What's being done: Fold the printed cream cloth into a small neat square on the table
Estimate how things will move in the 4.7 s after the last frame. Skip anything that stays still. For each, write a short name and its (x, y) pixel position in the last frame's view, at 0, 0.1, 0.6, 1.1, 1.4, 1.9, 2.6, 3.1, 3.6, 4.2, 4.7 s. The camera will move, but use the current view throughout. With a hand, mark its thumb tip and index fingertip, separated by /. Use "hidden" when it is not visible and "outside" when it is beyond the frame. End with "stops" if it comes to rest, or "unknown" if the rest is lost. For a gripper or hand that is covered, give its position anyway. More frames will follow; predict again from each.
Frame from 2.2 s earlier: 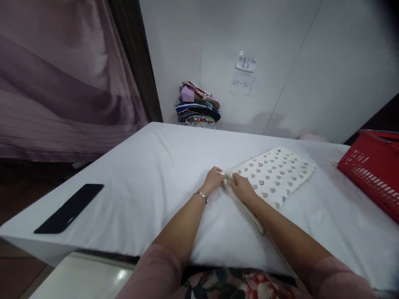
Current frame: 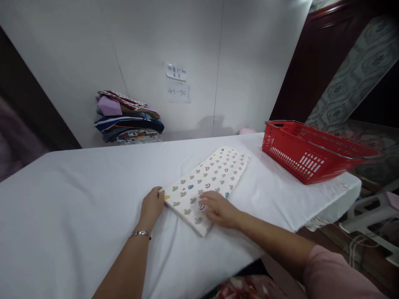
cream cloth with mushroom print: (210, 184) (209, 183) (208, 183) (207, 183) (207, 183) (206, 185) (207, 186) (206, 185) (207, 182) (207, 186) (190, 183)
right hand: (205, 212)/(198, 204) (209, 204)/(204, 192) (219, 190)/(216, 180) (229, 175)/(228, 167) (233, 164)/(233, 161) (242, 157)/(243, 153) (242, 156)/(244, 153) (244, 156)/(246, 152) (215, 154)/(216, 150) (224, 158)/(225, 154) (236, 179)/(238, 181)

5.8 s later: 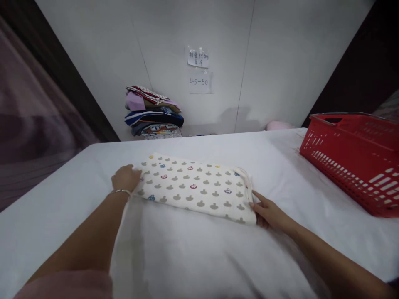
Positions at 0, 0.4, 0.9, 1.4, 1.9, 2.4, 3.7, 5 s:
left hand: (139, 170)/(134, 167) (215, 178)/(217, 180) (238, 174)/(242, 173) (237, 174)/(239, 174) (238, 171)/(241, 170) (238, 171)/(241, 168) (237, 171)/(239, 170) (242, 173)/(241, 173)
right hand: (249, 203)/(250, 191) (251, 176)/(252, 169) (248, 174)/(244, 176) (248, 175)/(244, 178) (248, 174)/(245, 178) (248, 174)/(245, 177) (247, 173)/(244, 177) (247, 173)/(245, 174)

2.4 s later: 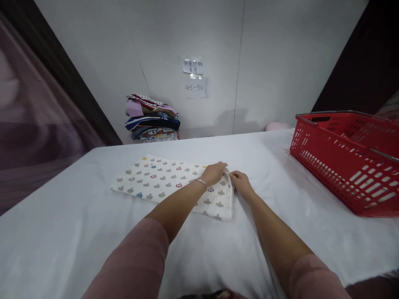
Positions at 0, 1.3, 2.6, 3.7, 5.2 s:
left hand: (222, 172)/(226, 169) (222, 172)/(224, 171) (225, 174)/(224, 174) (243, 204)/(238, 198) (250, 235)/(246, 228)
right hand: (231, 175)/(229, 178) (229, 174)/(228, 177) (229, 174)/(229, 174) (230, 173)/(230, 169) (227, 181)/(227, 175)

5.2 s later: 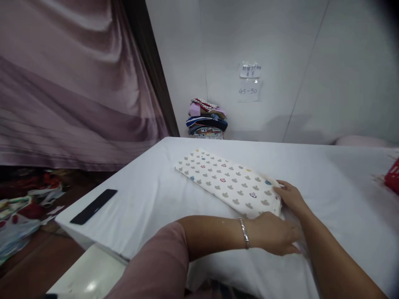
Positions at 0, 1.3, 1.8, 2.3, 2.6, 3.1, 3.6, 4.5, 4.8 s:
left hand: (297, 253)/(292, 244) (234, 189)/(235, 188) (244, 172)/(248, 167) (257, 180)/(257, 173) (257, 180)/(258, 173) (235, 167)/(229, 161) (235, 167)/(228, 160) (190, 158)/(187, 158) (188, 157)/(186, 160)
right hand: (274, 188)/(273, 182) (271, 187)/(267, 184) (274, 186)/(271, 186) (276, 186)/(276, 185) (253, 193)/(255, 181) (254, 195)/(257, 184) (250, 188)/(252, 176) (256, 185)/(258, 175) (273, 197)/(280, 184)

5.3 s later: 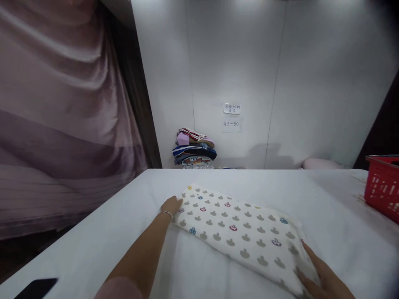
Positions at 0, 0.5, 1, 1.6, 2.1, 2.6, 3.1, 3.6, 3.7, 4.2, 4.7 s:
cream cloth with mushroom print: (233, 229) (250, 237) (257, 247) (257, 247) (257, 247) (257, 247) (246, 241) (243, 241) (243, 240) (246, 241) (247, 241)
left hand: (181, 199)/(178, 203) (185, 229)/(180, 236) (212, 232)/(207, 215) (224, 223)/(216, 210) (223, 223)/(216, 210) (222, 222)/(216, 209) (220, 222)/(217, 209) (220, 222)/(218, 210) (221, 222)/(217, 209) (222, 223)/(217, 210) (221, 214)/(218, 206)
right hand: (300, 271)/(302, 238) (341, 264)/(329, 229) (277, 248)/(270, 230) (259, 235)/(259, 220) (252, 222)/(251, 210) (275, 213)/(274, 203) (298, 215)/(301, 214) (290, 209)/(295, 212) (286, 206)/(290, 209) (281, 205)/(279, 205) (253, 211)/(249, 209)

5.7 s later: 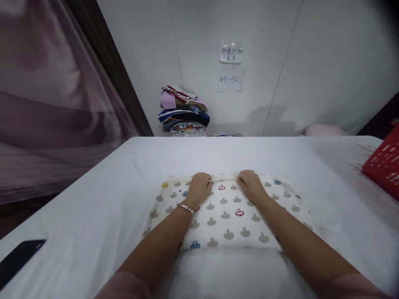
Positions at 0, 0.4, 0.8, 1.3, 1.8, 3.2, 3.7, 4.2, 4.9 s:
left hand: (211, 182)/(212, 182) (212, 182)/(213, 182) (213, 185)/(213, 182) (214, 184)/(212, 184) (214, 182)/(211, 185) (213, 176)/(215, 175) (228, 187)/(228, 176) stops
right hand: (239, 181)/(238, 182) (239, 180)/(236, 179) (239, 180)/(234, 178) (239, 181)/(234, 179) (239, 182)/(235, 182) (234, 175)/(233, 176) (243, 176)/(241, 175) (295, 178)/(289, 181) (281, 182)/(281, 181)

